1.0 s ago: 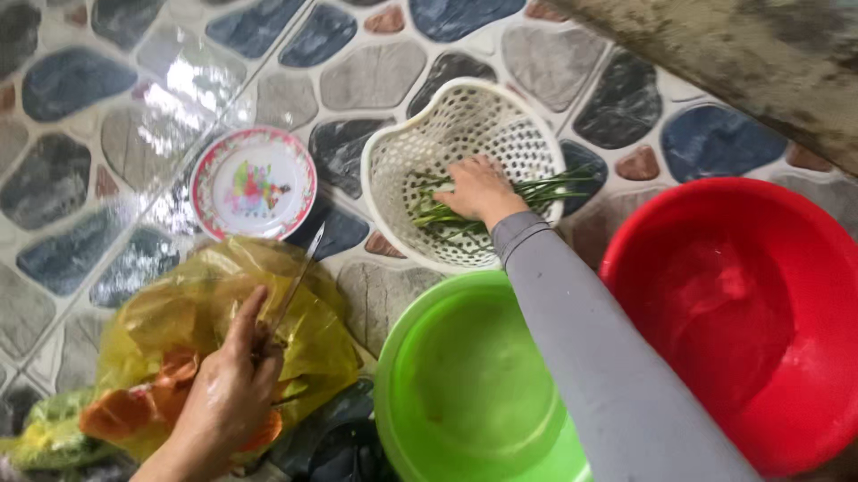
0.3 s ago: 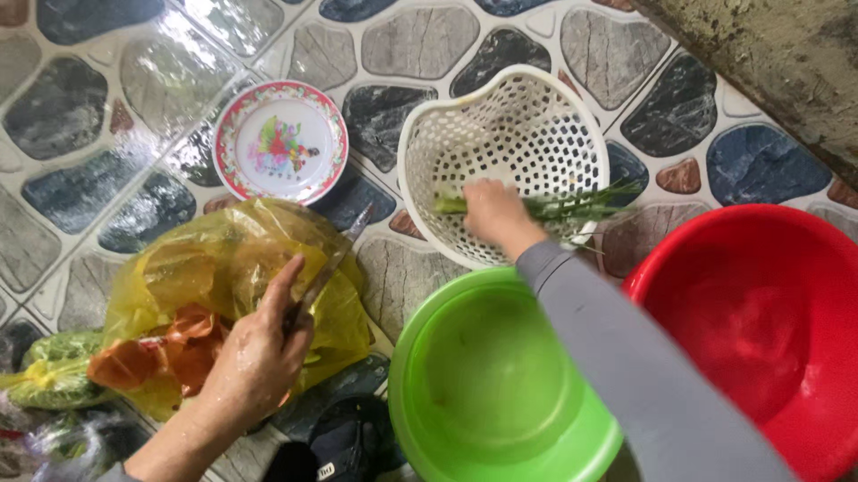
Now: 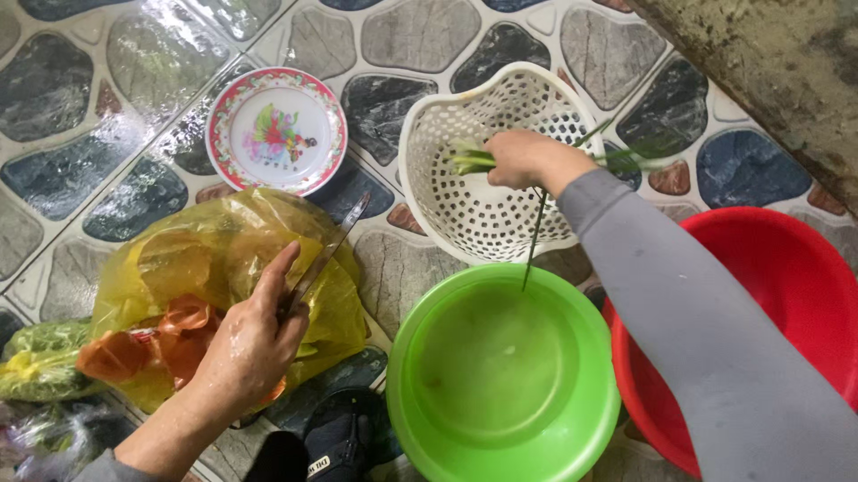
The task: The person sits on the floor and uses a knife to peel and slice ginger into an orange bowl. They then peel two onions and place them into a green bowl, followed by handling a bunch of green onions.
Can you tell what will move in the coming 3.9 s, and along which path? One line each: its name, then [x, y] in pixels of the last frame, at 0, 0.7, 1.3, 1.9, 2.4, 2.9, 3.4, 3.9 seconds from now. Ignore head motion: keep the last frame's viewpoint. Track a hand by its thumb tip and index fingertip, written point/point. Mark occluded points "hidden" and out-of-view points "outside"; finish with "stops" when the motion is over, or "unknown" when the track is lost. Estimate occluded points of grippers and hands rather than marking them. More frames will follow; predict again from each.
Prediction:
dark-bladed kitchen knife: [316, 268] [497, 222] [590, 236] [483, 213] [555, 252] [634, 284] [672, 299] [485, 335]
bunch of green onions: [550, 159] [584, 226] [589, 292] [633, 311] [512, 368] outside outside outside
left hand: [300, 309]/[290, 240] [552, 289]/[533, 263] [582, 318]/[578, 301] [530, 260]/[501, 278] [544, 323]/[530, 304] [494, 290]/[516, 267] [648, 302]/[651, 260] [453, 350]/[498, 298]
right hand: [494, 180]/[496, 174] [606, 149]/[594, 158] [634, 229]/[637, 261] [641, 273]/[624, 253] [498, 354]/[489, 320] outside/[587, 471] outside outside

